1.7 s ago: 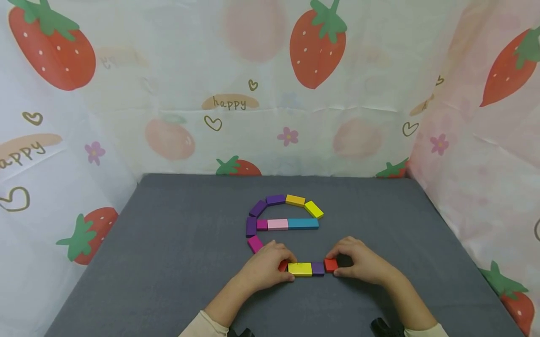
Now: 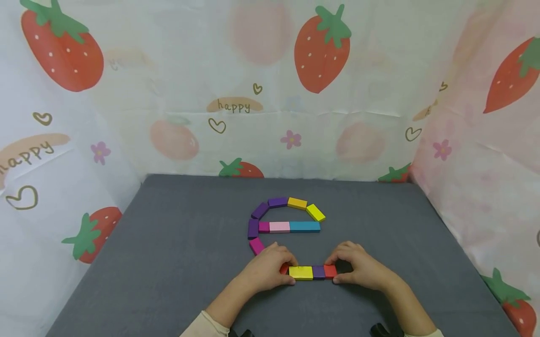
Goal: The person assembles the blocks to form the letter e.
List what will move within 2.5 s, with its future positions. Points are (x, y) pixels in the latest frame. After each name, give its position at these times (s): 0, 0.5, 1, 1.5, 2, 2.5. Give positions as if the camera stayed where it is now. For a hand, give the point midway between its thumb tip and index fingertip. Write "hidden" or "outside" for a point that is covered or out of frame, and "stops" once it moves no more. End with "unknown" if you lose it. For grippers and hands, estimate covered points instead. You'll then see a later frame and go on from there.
left hand: (290, 267) (290, 268) (290, 268) (287, 255) (269, 246) (251, 247)
right hand: (320, 265) (320, 266) (319, 266) (318, 265) (319, 255) (326, 249)

